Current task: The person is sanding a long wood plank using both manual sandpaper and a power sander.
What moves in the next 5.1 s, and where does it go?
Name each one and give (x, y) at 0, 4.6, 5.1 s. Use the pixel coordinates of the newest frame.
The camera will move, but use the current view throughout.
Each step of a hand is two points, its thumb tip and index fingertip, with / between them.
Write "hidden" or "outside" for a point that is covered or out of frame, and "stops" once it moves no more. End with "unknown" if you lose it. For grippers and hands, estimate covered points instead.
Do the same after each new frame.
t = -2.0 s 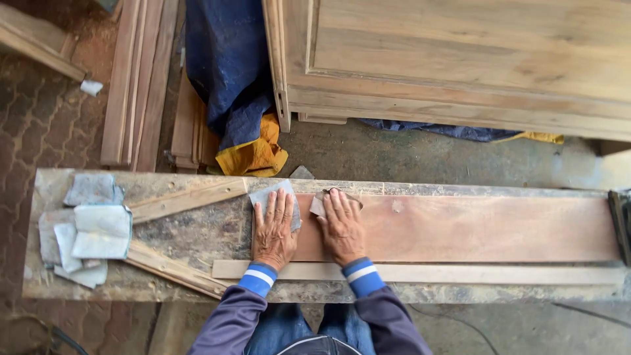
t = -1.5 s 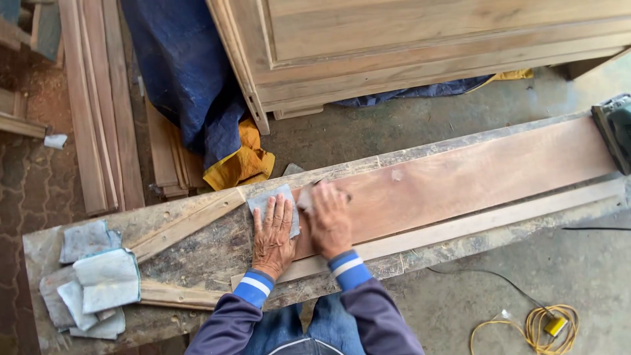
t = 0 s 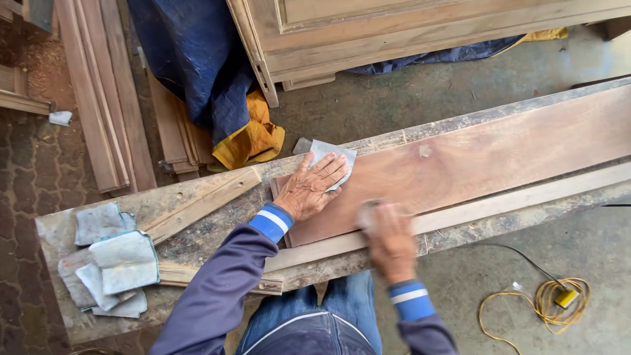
light gray sandpaper sheet: (331, 163) (463, 168) (322, 216)
left hand: (339, 191)/(347, 166) (485, 174)/(462, 157) (353, 191)/(321, 196)

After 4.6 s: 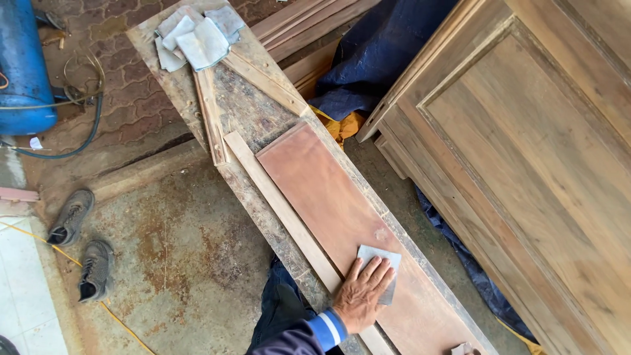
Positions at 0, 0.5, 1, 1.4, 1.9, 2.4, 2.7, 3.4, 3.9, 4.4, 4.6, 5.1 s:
light gray sandpaper sheet: (380, 269) (288, 168) (270, 155) (275, 148) (242, 174) (244, 168) (320, 222) (333, 228) (361, 245) (389, 220) (448, 225) (420, 181)
worn brown sandpaper piece: hidden hidden (412, 329) (301, 201) (276, 171) (316, 227) (341, 233) (352, 242) (372, 247) (400, 218) (467, 233) (442, 186)
teal power sander: hidden hidden hidden hidden hidden hidden outside outside outside (437, 343) (420, 305) (388, 221)
left hand: (384, 292)/(388, 261) (319, 187)/(304, 160) (294, 177)/(284, 149) (290, 170)/(286, 146) (256, 196)/(251, 168) (262, 195)/(256, 164) (312, 250)/(329, 218) (330, 245)/(344, 231) (359, 262)/(361, 244) (389, 240)/(396, 217) (430, 248)/(443, 226) (416, 192)/(430, 172)

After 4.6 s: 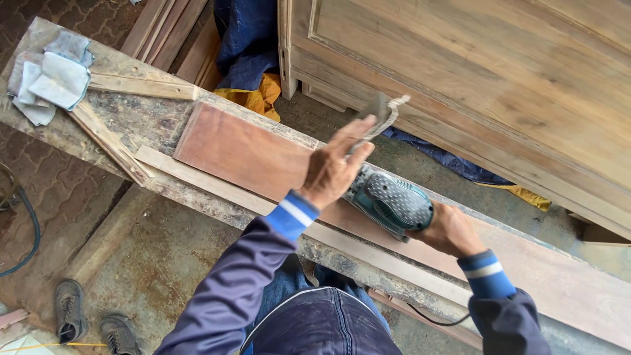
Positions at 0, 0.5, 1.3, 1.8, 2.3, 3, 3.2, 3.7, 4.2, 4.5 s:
light gray sandpaper sheet: (371, 118) (335, 96) (384, 126) (317, 86) (350, 137) (361, 128) (349, 105) (314, 142) (403, 187) (450, 219)
worn brown sandpaper piece: (389, 115) (354, 89) (407, 123) (335, 78) (372, 131) (383, 123) (370, 99) (334, 138) (434, 186) (483, 222)
teal power sander: (387, 201) (311, 142) (351, 166) (290, 128) (321, 174) (323, 164) (312, 148) (283, 171) (366, 214) (406, 238)
left hand: (366, 147)/(369, 122) (336, 108)/(338, 82) (383, 145)/(384, 114) (319, 102)/(316, 75) (349, 158)/(346, 125) (361, 149)/(359, 118) (348, 126)/(345, 95) (316, 165)/(312, 129) (404, 202)/(405, 177) (451, 232)/(456, 206)
right hand: (406, 234)/(416, 210) (330, 175)/(345, 157) (378, 205)/(387, 182) (319, 168)/(333, 147) (349, 215)/(360, 186) (359, 206)/(368, 186) (346, 187)/(356, 167) (315, 212)/(331, 191) (407, 261)/(415, 234) (449, 285)/(461, 267)

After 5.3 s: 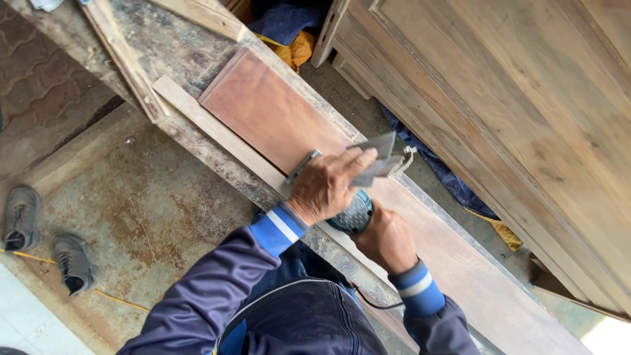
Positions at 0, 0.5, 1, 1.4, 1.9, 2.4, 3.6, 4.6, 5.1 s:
light gray sandpaper sheet: (372, 158) (379, 166) (483, 250) (504, 241) (442, 145) (419, 120) (530, 216) (343, 59) outside
worn brown sandpaper piece: (396, 165) (406, 171) (520, 261) (541, 250) (470, 148) (448, 121) (569, 223) (369, 57) outside
teal power sander: (340, 202) (349, 208) (428, 262) (447, 255) (398, 190) (384, 172) (473, 243) (316, 126) (245, 64)
left hand: (359, 180)/(373, 148) (370, 189)/(380, 157) (483, 261)/(491, 237) (500, 253)/(511, 229) (431, 169)/(441, 136) (414, 146)/(420, 111) (528, 233)/(535, 209) (336, 84)/(337, 55) (257, 5)/outside
right hand: (351, 229)/(365, 208) (358, 235)/(372, 210) (449, 303)/(463, 290) (463, 295)/(481, 282) (407, 220)/(421, 199) (394, 204)/(408, 180) (488, 280)/(499, 260) (325, 154)/(344, 133) (253, 90)/(275, 73)

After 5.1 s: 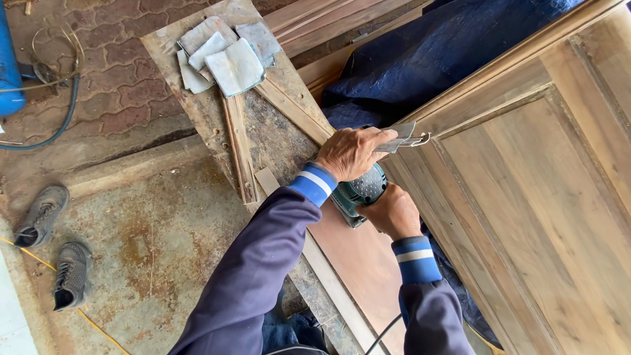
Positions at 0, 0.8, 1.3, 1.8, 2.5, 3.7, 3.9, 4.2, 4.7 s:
light gray sandpaper sheet: (396, 137) (491, 265) (453, 242) (382, 154) (418, 239) (386, 215) (359, 178) (363, 181) (424, 282)
worn brown sandpaper piece: (416, 141) (520, 277) (480, 253) (402, 160) (443, 248) (407, 225) (380, 186) (383, 188) (453, 298)
teal power sander: (358, 187) (434, 290) (401, 272) (341, 203) (371, 272) (340, 253) (322, 224) (323, 223) (377, 303)
left hand: (387, 152)/(394, 131) (482, 278)/(485, 260) (439, 257)/(452, 235) (368, 171)/(377, 148) (405, 255)/(417, 234) (364, 228)/(383, 208) (342, 192)/(357, 172) (346, 196)/(358, 175) (410, 292)/(424, 273)
right hand: (357, 209)/(376, 197) (440, 321)/(452, 313) (405, 302)/(425, 285) (341, 226)/(362, 209) (375, 302)/(396, 282) (339, 278)/(362, 261) (321, 247)/(344, 230) (324, 250)/(346, 231) (379, 337)/(402, 320)

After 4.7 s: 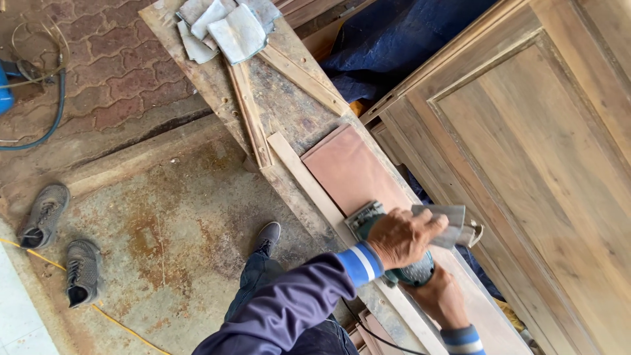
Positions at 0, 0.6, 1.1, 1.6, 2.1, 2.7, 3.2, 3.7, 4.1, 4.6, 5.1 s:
light gray sandpaper sheet: (442, 224) (445, 218) (377, 123) (387, 142) (407, 133) (404, 106) (386, 152) (471, 244) (519, 290) (491, 235) (459, 181)
worn brown sandpaper piece: (470, 235) (471, 228) (397, 128) (408, 147) (429, 138) (426, 109) (406, 157) (495, 257) (545, 310) (510, 251) (468, 197)
teal power sander: (396, 251) (396, 246) (339, 173) (347, 186) (360, 175) (367, 156) (350, 198) (415, 267) (453, 299) (427, 245) (393, 183)
left hand: (429, 235)/(442, 216) (428, 229)/(443, 208) (358, 142)/(373, 118) (369, 161)/(382, 134) (390, 150)/(403, 125) (393, 121)/(400, 99) (369, 171)/(383, 146) (455, 250)/(466, 239) (504, 301)/(520, 286) (472, 244)/(492, 230) (439, 183)/(459, 177)
right hand: (399, 283)/(418, 267) (397, 277)/(415, 259) (339, 196)/(359, 183) (349, 211)/(368, 197) (359, 197)/(380, 182) (365, 178)/(384, 165) (351, 221)/(369, 203) (413, 296)/(428, 282) (449, 329)/(461, 321) (417, 269)/(432, 272) (377, 197)/(390, 209)

